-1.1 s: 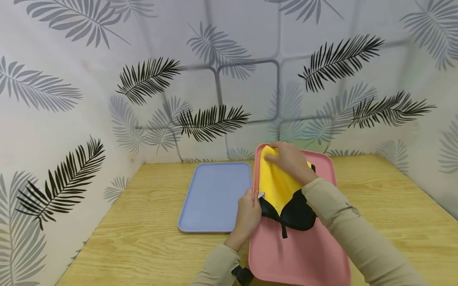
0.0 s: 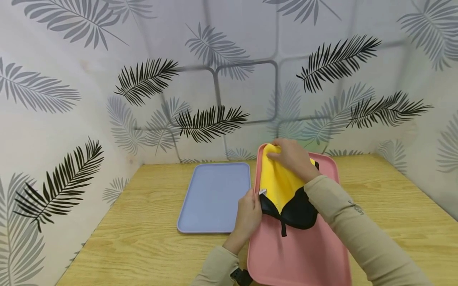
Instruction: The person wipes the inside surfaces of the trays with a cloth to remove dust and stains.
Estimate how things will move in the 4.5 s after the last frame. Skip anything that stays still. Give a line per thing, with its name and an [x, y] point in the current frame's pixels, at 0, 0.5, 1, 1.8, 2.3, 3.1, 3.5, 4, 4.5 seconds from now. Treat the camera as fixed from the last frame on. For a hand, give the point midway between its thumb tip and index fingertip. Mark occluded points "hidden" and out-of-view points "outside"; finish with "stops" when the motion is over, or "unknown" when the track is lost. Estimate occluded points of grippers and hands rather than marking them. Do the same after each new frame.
pink tray: [299, 212] [291, 213] [287, 212] [281, 210] [282, 211] [287, 212] stops
yellow and black cloth: [288, 189] [295, 192] [310, 193] [315, 194] [302, 193] [282, 190] [277, 189] [278, 189] [284, 190]
left hand: [258, 192] [252, 191] [248, 190] [244, 186] [245, 188] [250, 190] stops
right hand: [268, 150] [277, 153] [292, 154] [298, 156] [287, 157] [265, 151] [257, 152] [257, 150] [269, 150]

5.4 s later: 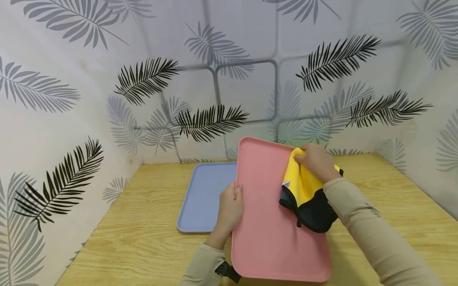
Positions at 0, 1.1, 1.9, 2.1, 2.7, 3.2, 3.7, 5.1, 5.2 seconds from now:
pink tray: [279, 209] [281, 211] [286, 210] [287, 210] [289, 211] [289, 212] [284, 213] [276, 208] [276, 208]
yellow and black cloth: [308, 191] [309, 193] [290, 192] [284, 191] [277, 193] [279, 194] [284, 196] [313, 198] [313, 198]
left hand: [242, 186] [245, 186] [248, 186] [249, 187] [251, 189] [251, 189] [247, 188] [241, 184] [241, 184]
right hand: [292, 153] [291, 155] [273, 150] [266, 151] [255, 152] [262, 151] [268, 153] [299, 157] [298, 157]

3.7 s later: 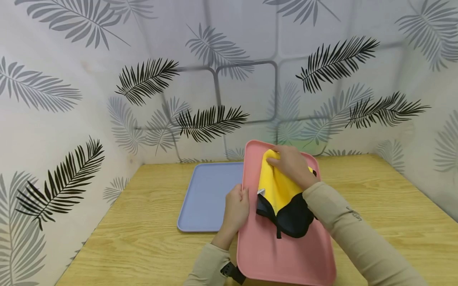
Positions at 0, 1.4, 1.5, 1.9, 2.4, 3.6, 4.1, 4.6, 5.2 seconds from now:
pink tray: [284, 212] [276, 208] [276, 208] [277, 207] [279, 207] [286, 211] [284, 208] [277, 203] [274, 202]
yellow and black cloth: [283, 196] [312, 198] [312, 197] [309, 199] [295, 198] [273, 200] [278, 201] [298, 199] [312, 200]
left hand: [247, 187] [241, 184] [241, 184] [243, 184] [244, 185] [250, 185] [244, 185] [239, 182] [236, 182]
right hand: [268, 153] [298, 158] [298, 158] [293, 158] [280, 157] [253, 160] [261, 160] [280, 159] [295, 160]

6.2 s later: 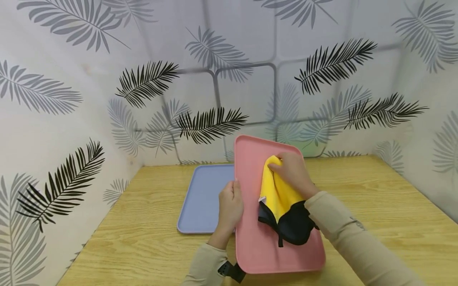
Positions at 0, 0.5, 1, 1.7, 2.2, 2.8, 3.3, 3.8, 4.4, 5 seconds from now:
pink tray: [276, 203] [280, 204] [281, 204] [278, 203] [270, 199] [266, 198] [266, 196] [268, 195] [270, 195] [265, 194]
yellow and black cloth: [284, 203] [268, 204] [269, 205] [283, 207] [308, 206] [307, 207] [288, 212] [272, 216] [265, 222] [281, 216]
right hand: [271, 164] [252, 165] [246, 166] [260, 169] [285, 171] [284, 169] [267, 172] [251, 173] [239, 178] [255, 175]

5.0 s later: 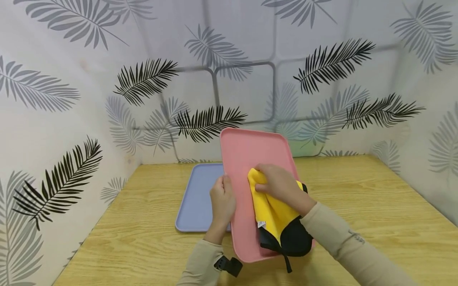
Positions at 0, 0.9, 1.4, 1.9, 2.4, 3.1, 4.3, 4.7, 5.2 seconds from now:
pink tray: [264, 193] [259, 191] [258, 191] [258, 191] [260, 192] [262, 192] [259, 191] [255, 189] [255, 188]
yellow and black cloth: [279, 214] [306, 210] [304, 212] [288, 216] [272, 220] [258, 225] [291, 225] [308, 226] [310, 226]
right hand: [254, 174] [283, 170] [282, 172] [270, 174] [251, 178] [234, 182] [267, 181] [282, 182] [284, 182]

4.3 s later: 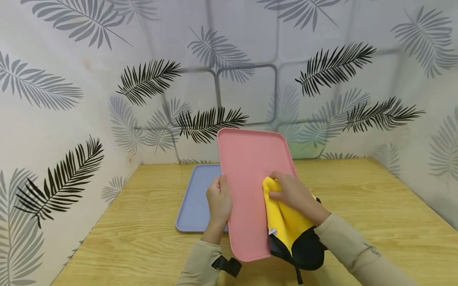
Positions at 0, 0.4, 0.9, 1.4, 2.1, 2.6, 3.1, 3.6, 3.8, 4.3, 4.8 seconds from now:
yellow and black cloth: [292, 226] [309, 227] [310, 227] [291, 229] [268, 241] [262, 246] [262, 251] [260, 251] [260, 250] [264, 249] [268, 249]
right hand: [268, 182] [283, 183] [285, 183] [266, 186] [241, 197] [237, 202] [237, 210] [238, 209] [238, 208] [243, 206] [247, 205]

